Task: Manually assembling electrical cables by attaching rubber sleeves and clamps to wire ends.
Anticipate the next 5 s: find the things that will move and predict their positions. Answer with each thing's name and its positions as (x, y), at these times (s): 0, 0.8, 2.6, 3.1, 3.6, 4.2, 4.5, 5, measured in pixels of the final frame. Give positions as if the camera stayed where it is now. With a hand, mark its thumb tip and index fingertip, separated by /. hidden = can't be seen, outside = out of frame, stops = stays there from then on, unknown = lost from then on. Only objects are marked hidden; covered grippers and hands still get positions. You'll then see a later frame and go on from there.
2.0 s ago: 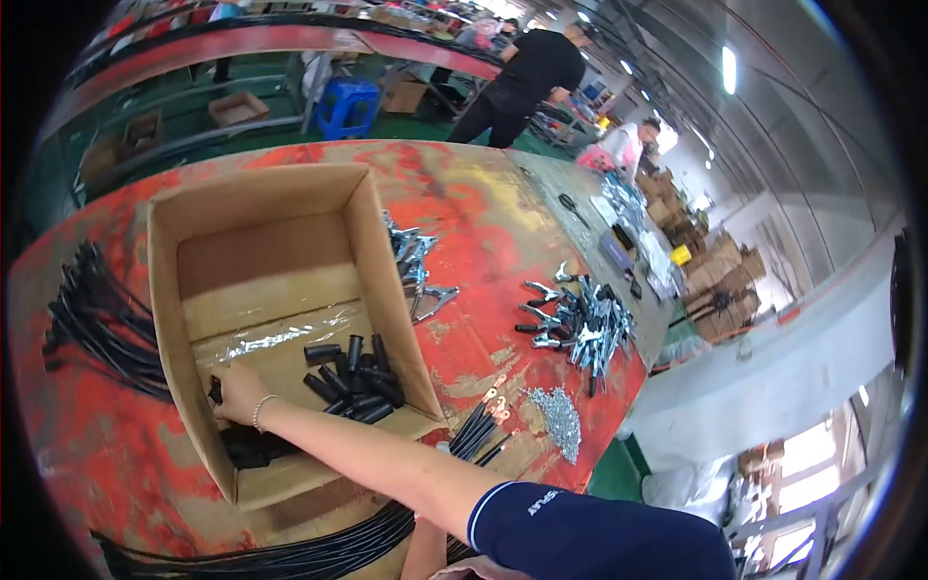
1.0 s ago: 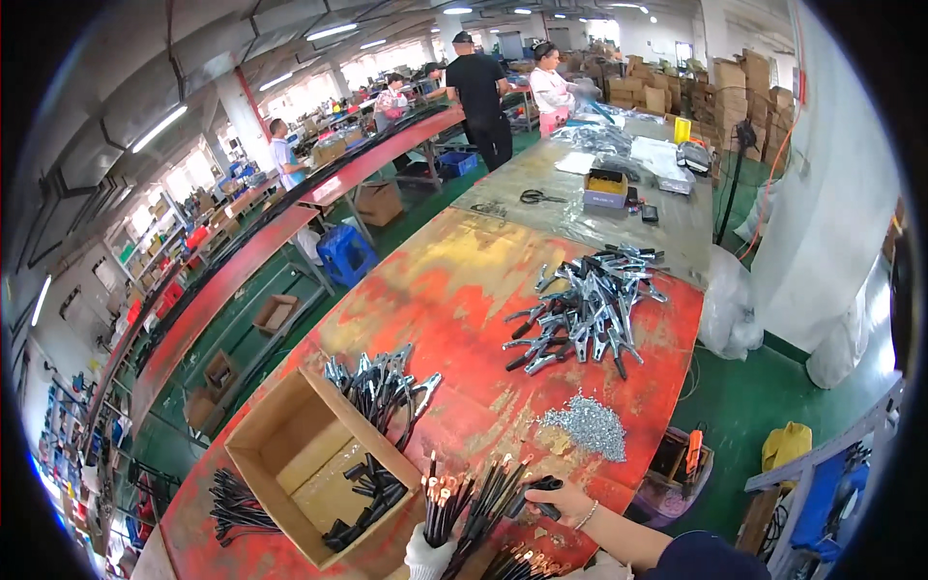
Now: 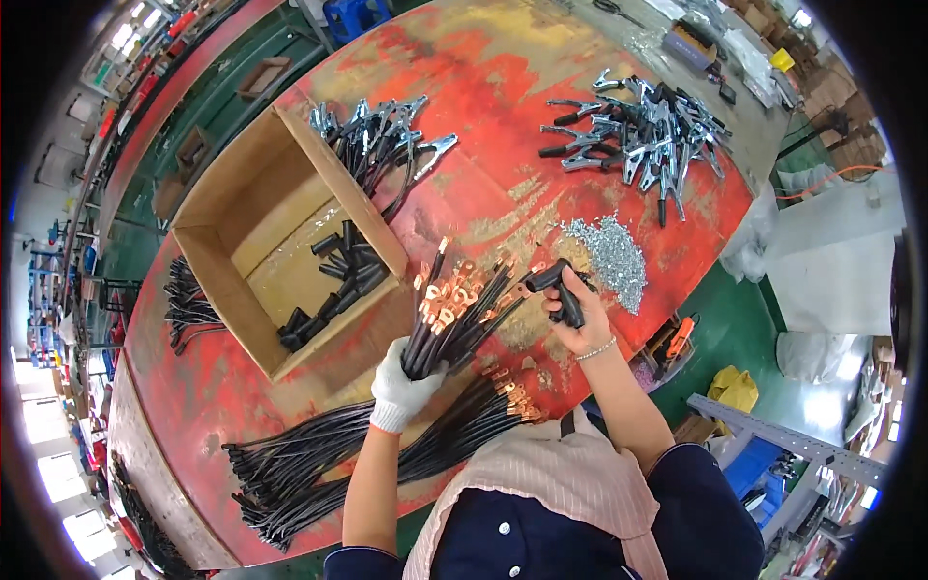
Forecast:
bundle of black cables with copper lugs: (422, 348) (421, 348) (401, 321) (398, 328) (404, 337) (404, 340) (403, 339) (413, 337)
handful of black rubber sleeves: (560, 289) (518, 315) (509, 297) (511, 318) (522, 257) (524, 244) (515, 252) (528, 281)
left hand: (445, 366)/(416, 345) (442, 361)/(411, 334) (425, 333)/(410, 325) (426, 342)/(411, 329) (430, 350)/(416, 336) (429, 356)/(417, 337) (429, 355)/(419, 337) (439, 358)/(426, 340)
right hand: (567, 271)/(559, 269) (490, 335)/(491, 311) (481, 303)/(490, 275) (498, 333)/(492, 314) (521, 250)/(519, 236) (516, 249)/(514, 217) (509, 260)/(503, 227) (505, 289)/(513, 260)

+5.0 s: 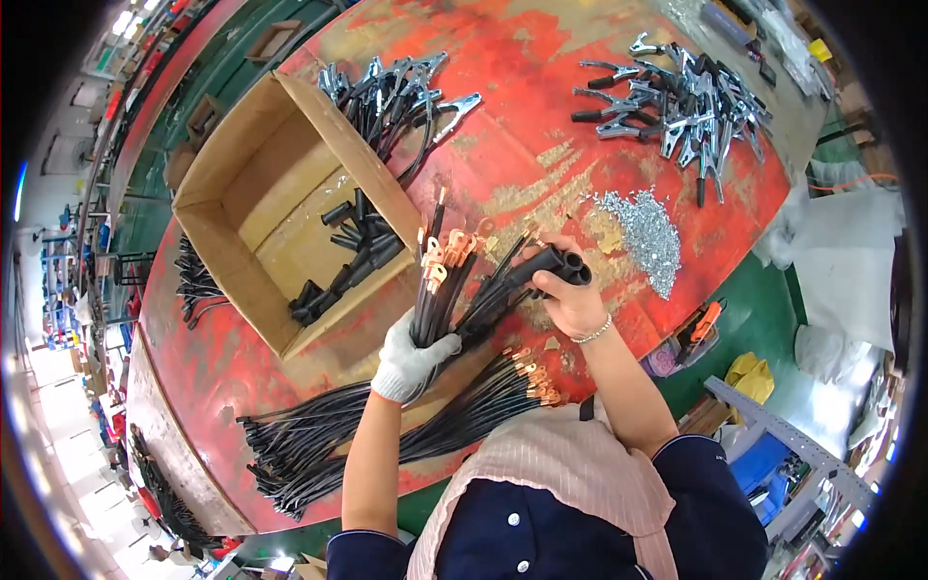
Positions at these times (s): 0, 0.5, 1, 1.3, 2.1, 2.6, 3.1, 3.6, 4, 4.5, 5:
bundle of black cables with copper lugs: (429, 319) (431, 325) (420, 307) (425, 319) (432, 320) (431, 325) (417, 299) (413, 318) (417, 315) (408, 300) (460, 290)
handful of black rubber sleeves: (558, 267) (525, 305) (545, 277) (549, 237) (554, 210) (522, 210) (537, 289) (526, 205) (521, 210) (513, 289) (509, 267)
left hand: (457, 343)/(443, 322) (456, 342)/(444, 323) (447, 324)/(443, 309) (451, 341)/(442, 319) (459, 345)/(445, 325) (457, 352)/(448, 331) (439, 321)/(437, 309) (438, 338)/(441, 326) (438, 339)/(441, 325) (436, 315)/(430, 308) (475, 310)/(459, 293)
right hand: (532, 276)/(542, 241) (495, 320)/(489, 290) (527, 288)/(525, 267) (536, 233)/(526, 209) (522, 219)/(525, 192) (493, 236)/(494, 209) (520, 297)/(533, 276) (530, 196)/(527, 186) (521, 209)/(517, 194) (497, 305)/(512, 281) (501, 274)/(497, 259)

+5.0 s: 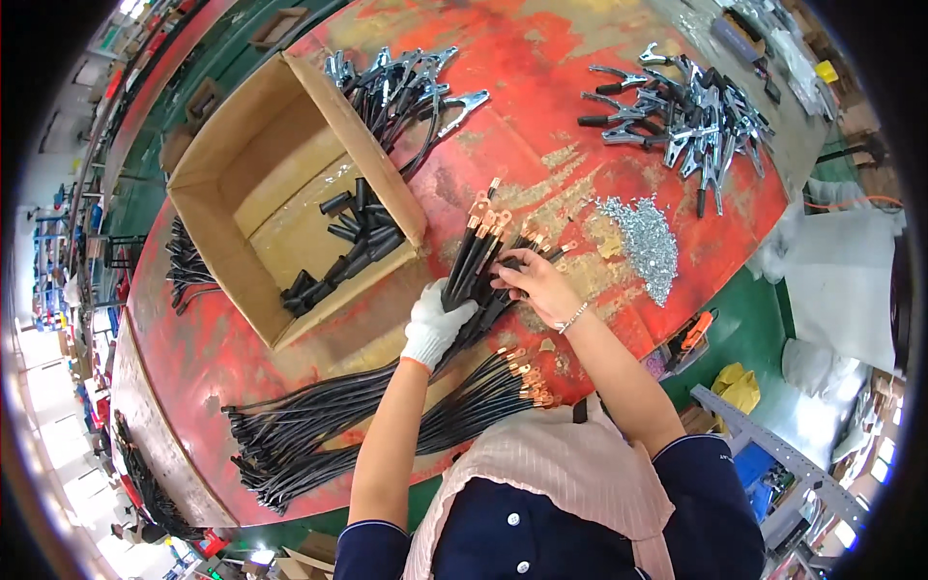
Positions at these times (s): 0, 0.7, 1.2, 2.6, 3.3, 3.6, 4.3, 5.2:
bundle of black cables with copper lugs: (458, 286) (444, 310) (442, 310) (454, 348) stops
handful of black rubber sleeves: (510, 265) (541, 222) (518, 243) hidden hidden hidden hidden hidden
handful of black rubber sleeves: hidden hidden hidden (316, 285) (309, 290) (305, 290) (305, 250) (316, 277)
left hand: (473, 307)/(457, 289) (467, 338)/(457, 321) (465, 333)/(454, 315) (494, 296)/(494, 292) (487, 290)/(487, 286) stops
right hand: (502, 272)/(499, 257) (550, 215)/(548, 202) (509, 260)/(508, 231) (327, 278)/(326, 266) (330, 293)/(313, 308) (324, 289)/(311, 309) (303, 268)/(297, 258) (314, 276)/(308, 269)

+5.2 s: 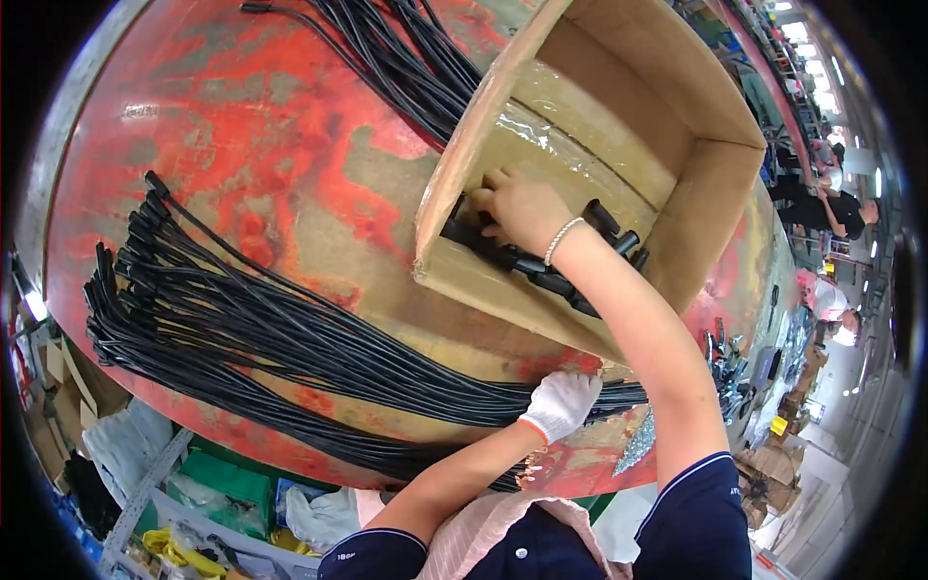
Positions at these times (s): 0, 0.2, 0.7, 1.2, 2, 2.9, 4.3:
bundle of black cables with copper lugs: (499, 402) (499, 402) (498, 401) (498, 399) (490, 397) (586, 419) (599, 382)
handful of black rubber sleeves: (478, 215) (506, 210) (489, 203) (515, 174) (633, 264) (656, 463) (582, 427)
left hand: (586, 394)/(584, 389) (584, 393)/(584, 387) (585, 391)/(583, 387) (584, 391)/(581, 386) (585, 398)/(583, 382) (574, 455)/(573, 437) (595, 412)/(592, 393)
right hand: (490, 218)/(490, 202) (494, 231)/(501, 201) (475, 217)/(476, 192) (490, 188)/(499, 169) (622, 292)/(630, 263) (651, 464)/(660, 454) (570, 434)/(580, 414)

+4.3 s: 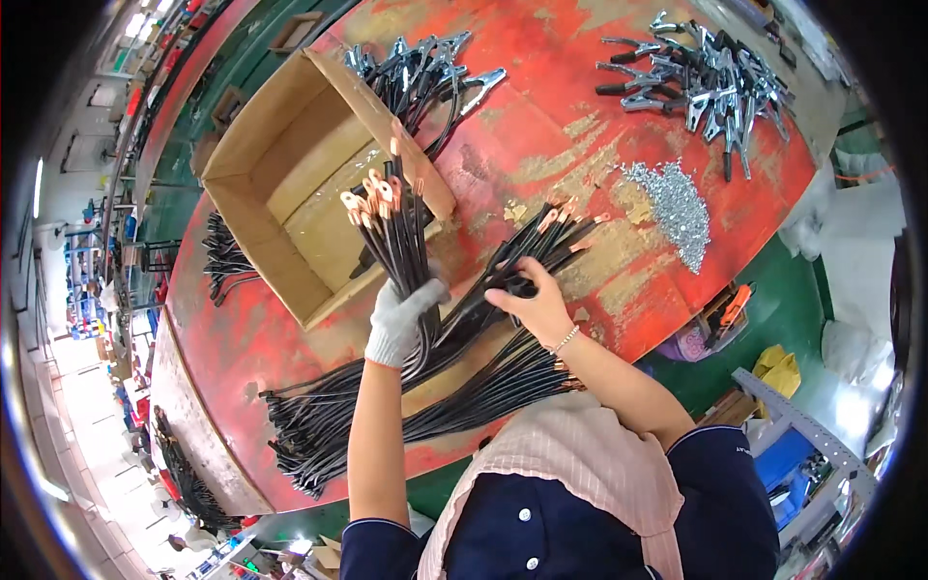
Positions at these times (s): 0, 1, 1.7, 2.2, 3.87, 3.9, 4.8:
bundle of black cables with copper lugs: (409, 273) (439, 287) (431, 273) (444, 289) (441, 291) (442, 291) (458, 286)
handful of black rubber sleeves: (516, 287) (571, 207) (498, 294) (596, 181) (546, 199) (546, 199) (525, 256)
left hand: (438, 287)/(439, 276) (463, 320)/(457, 301) (455, 303)/(452, 285) (463, 323)/(462, 303) (466, 319)/(458, 301) stops
right hand: (490, 307)/(498, 282) (579, 188)/(575, 182) (482, 318)/(492, 284) (598, 159)/(597, 155) (550, 174)/(540, 162) (551, 174)/(541, 161) (495, 266)/(494, 237)

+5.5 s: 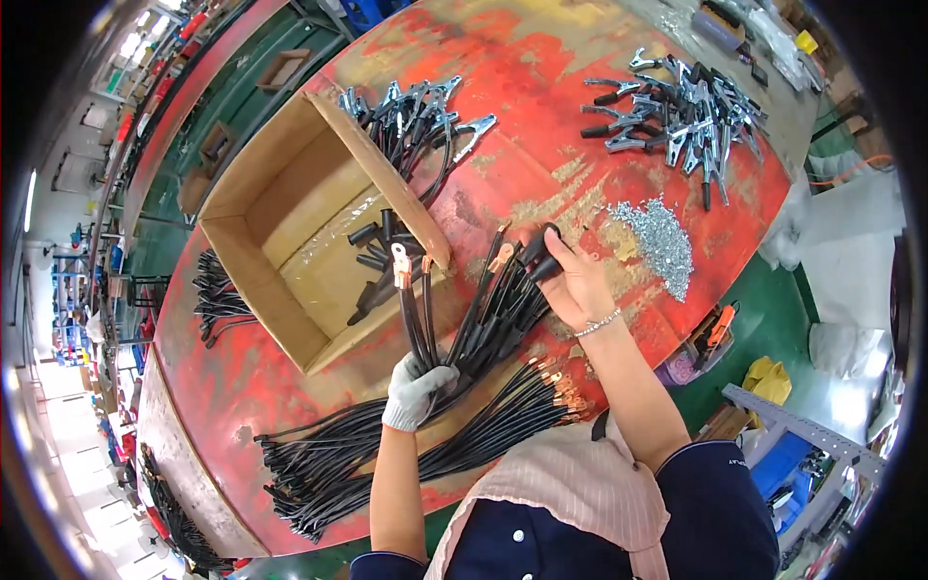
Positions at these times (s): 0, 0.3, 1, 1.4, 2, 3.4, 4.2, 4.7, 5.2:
bundle of black cables with copper lugs: (425, 345) (429, 347) (443, 341) (425, 331) (445, 344) (434, 392) stops
handful of black rubber sleeves: (541, 254) (544, 258) (511, 307) (525, 273) (550, 233) hidden hidden hidden hidden
handful of black rubber sleeves: hidden hidden hidden hidden hidden (398, 230) (373, 251) (361, 270) (366, 241)
left hand: (449, 372)/(445, 359) (450, 378)/(448, 365) (459, 370)/(456, 358) (445, 357)/(440, 343) (462, 375)/(456, 360) (490, 341)/(486, 326) stops
right hand: (550, 236)/(542, 228) (552, 235)/(549, 230) (490, 326)/(494, 304) (526, 285)/(519, 264) (565, 225)/(557, 218) (436, 248)/(441, 244) (390, 254)/(388, 257) (364, 267)/(357, 259) (373, 242)/(359, 232)

